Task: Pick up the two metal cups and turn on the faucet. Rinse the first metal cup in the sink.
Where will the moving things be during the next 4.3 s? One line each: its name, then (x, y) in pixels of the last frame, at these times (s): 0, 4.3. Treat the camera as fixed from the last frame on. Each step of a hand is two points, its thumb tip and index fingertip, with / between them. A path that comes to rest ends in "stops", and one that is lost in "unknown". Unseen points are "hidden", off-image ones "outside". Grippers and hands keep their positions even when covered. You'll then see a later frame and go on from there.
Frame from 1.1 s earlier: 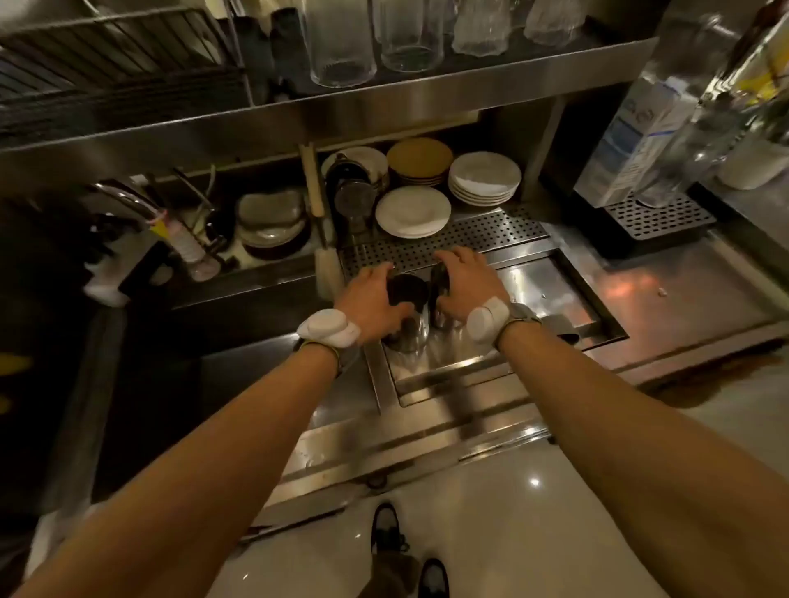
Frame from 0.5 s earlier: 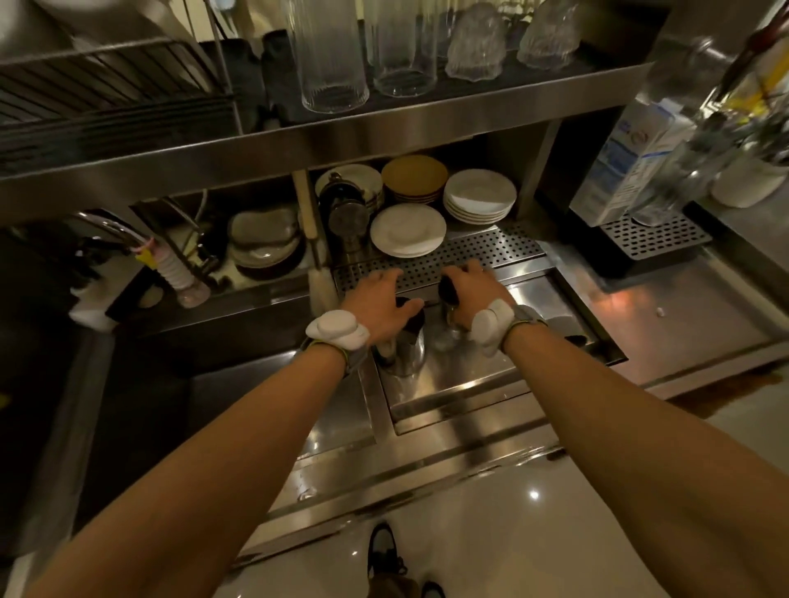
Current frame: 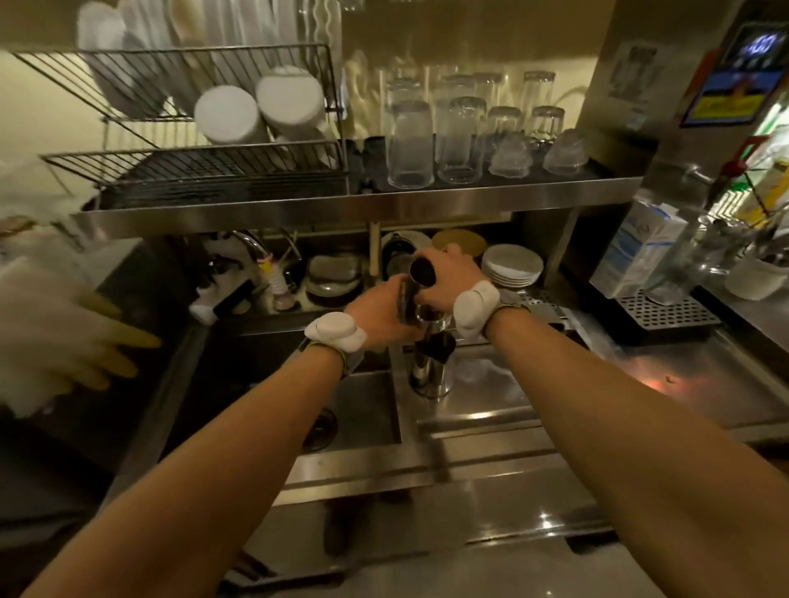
small steel pitcher cup: (427, 300) (299, 334)
left hand: (430, 334)/(420, 287) (244, 289)/(237, 270)
right hand: (416, 293)/(414, 254) (307, 322)/(313, 331)

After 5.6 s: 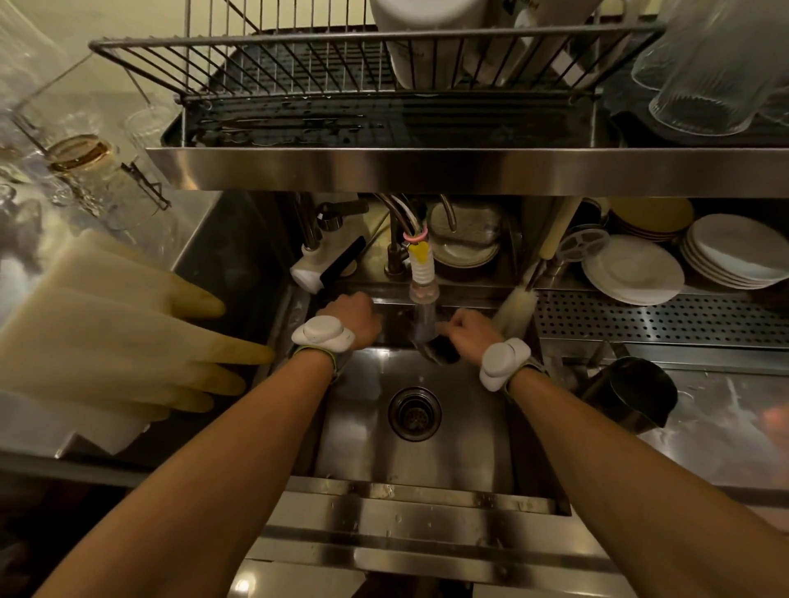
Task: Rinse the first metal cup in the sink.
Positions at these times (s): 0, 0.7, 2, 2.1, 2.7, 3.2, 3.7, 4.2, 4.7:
small steel pitcher cup: (433, 339) (443, 353) (457, 336) (457, 337) (457, 351) (438, 347) (433, 349) (434, 343) (472, 346)
left hand: (379, 316)/(369, 316) (378, 320)/(373, 324) (384, 321)/(372, 328) (385, 321)/(374, 324) (386, 323)/(375, 329) (389, 336)/(377, 340) (385, 336)/(374, 337) (381, 336)/(375, 338) (400, 318)/(389, 321)
right hand: (435, 324)/(448, 337) (444, 324)/(455, 341) (442, 321)/(452, 327) (443, 321)/(453, 326) (440, 318)/(461, 333) (451, 313)/(451, 335) (458, 317)/(461, 340) (457, 315)/(460, 338) (463, 314)/(472, 331)

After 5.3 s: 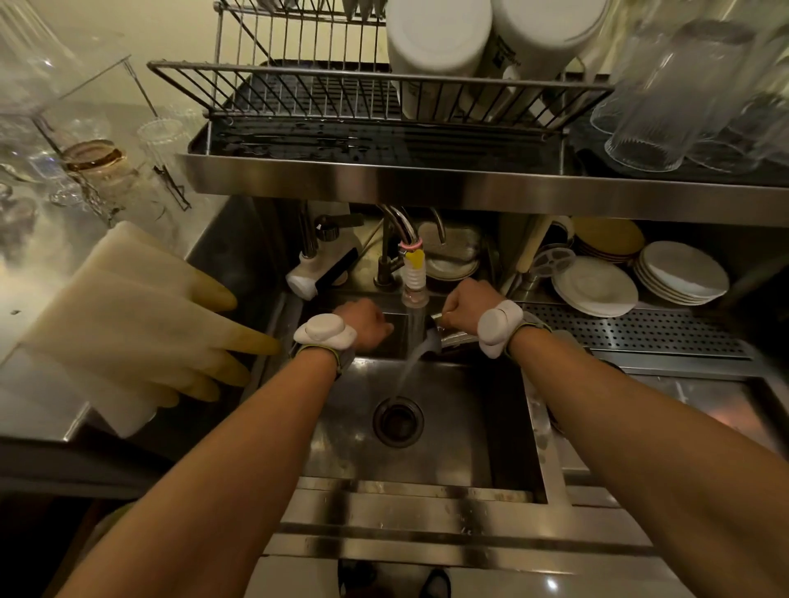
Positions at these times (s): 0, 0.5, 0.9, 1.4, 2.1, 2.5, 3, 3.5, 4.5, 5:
small steel pitcher cup: (456, 338) (425, 352) (414, 358) (421, 339) (418, 335) (414, 336) (392, 331) (390, 324) (422, 334) (421, 346)
left hand: (393, 323)/(381, 328) (420, 323)/(418, 343) (419, 326)/(418, 338) (406, 323)/(406, 336) (406, 328)/(397, 346) (403, 327)/(394, 348) (401, 326)/(382, 348) (402, 326)/(381, 326) (400, 325)/(407, 337) (380, 315)/(382, 326)
right hand: (445, 315)/(449, 320) (431, 322)/(428, 340) (418, 342)/(406, 341) (444, 340)/(441, 349) (449, 347)/(442, 353) (448, 346)/(444, 353) (444, 342)/(439, 347) (445, 336)/(438, 337) (436, 356)/(447, 324) (402, 359)/(423, 321)

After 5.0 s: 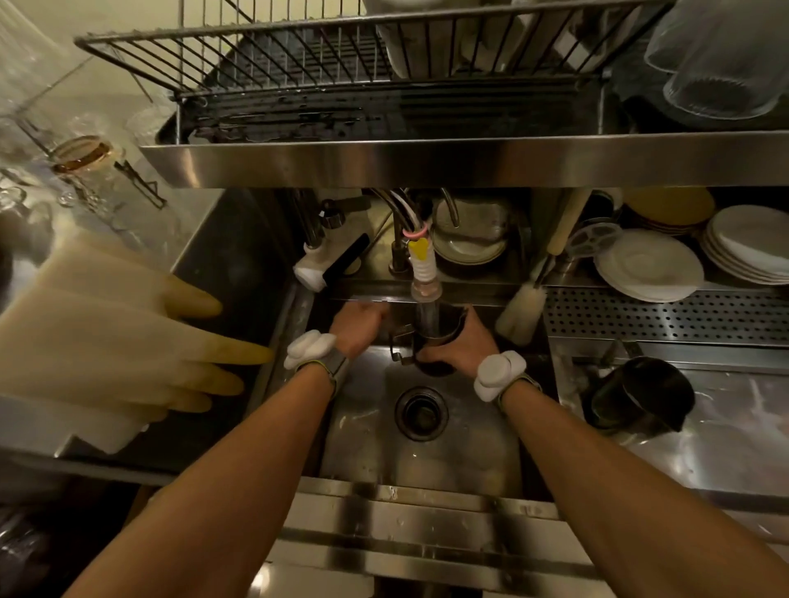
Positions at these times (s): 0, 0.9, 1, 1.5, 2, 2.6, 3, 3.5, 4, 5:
small steel pitcher cup: (436, 342) (423, 342) (439, 341) (425, 340) (456, 342) (460, 326) (458, 322) (436, 335) (429, 343) (432, 336)
left hand: (389, 309)/(393, 320) (378, 311)/(377, 327) (380, 314)/(378, 328) (379, 319)/(377, 334) (389, 320)/(385, 334) (390, 324)/(384, 336) (389, 325)/(385, 336) (382, 331)/(380, 344) (384, 312)/(384, 335) (402, 305)/(410, 327)
right hand: (415, 357)/(440, 313) (405, 362)/(430, 317) (419, 361)/(446, 315) (409, 362)/(433, 316) (446, 364)/(462, 327) (451, 359)/(459, 310) (453, 349)/(460, 300) (417, 354)/(443, 309) (415, 360)/(438, 318) (412, 344)/(441, 311)

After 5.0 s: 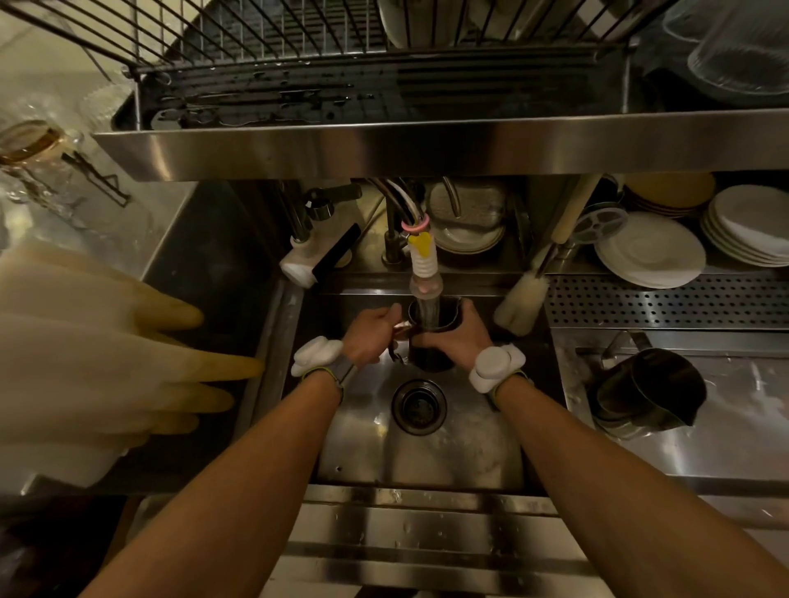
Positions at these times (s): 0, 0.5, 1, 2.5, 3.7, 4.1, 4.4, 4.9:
small steel pitcher cup: (432, 333) (448, 332) (459, 324) (434, 326) (428, 332) (432, 326) stops
left hand: (400, 302)/(408, 324) (397, 304)/(398, 329) (396, 303)/(394, 331) (424, 308)/(423, 318) (410, 293)/(414, 304) (389, 281)/(406, 294) (394, 280)/(412, 293) (385, 280)/(396, 302)
right hand: (411, 342)/(439, 305) (430, 352)/(440, 301) (442, 352)/(442, 284) (409, 344)/(422, 298) (437, 366)/(456, 308) (427, 366)/(449, 310) (435, 361)/(455, 308) (440, 360)/(456, 306)

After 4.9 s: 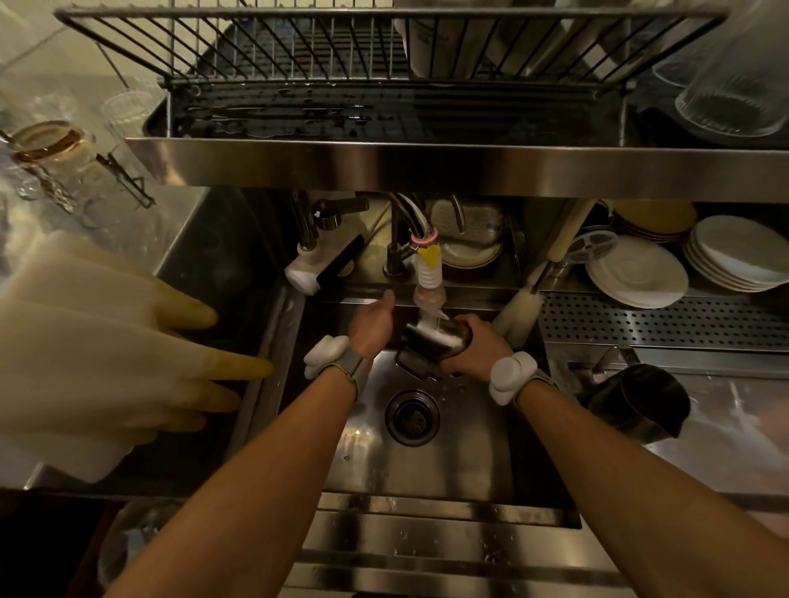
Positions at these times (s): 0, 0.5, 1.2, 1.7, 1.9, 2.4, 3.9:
small steel pitcher cup: (435, 340) (430, 341) (421, 342) (418, 333) (426, 340) (430, 323) (428, 353)
left hand: (389, 290)/(398, 311) (388, 299)/(395, 324) (430, 320)/(427, 337) (413, 307)/(422, 324) (384, 298)/(386, 322) (389, 311)/(389, 335) (423, 343)/(423, 330)
right hand: (439, 369)/(455, 318) (427, 360)/(452, 306) (403, 359)/(420, 309) (399, 351)/(419, 305) (409, 363)/(436, 309) (412, 349)/(436, 295) (423, 337)/(432, 330)

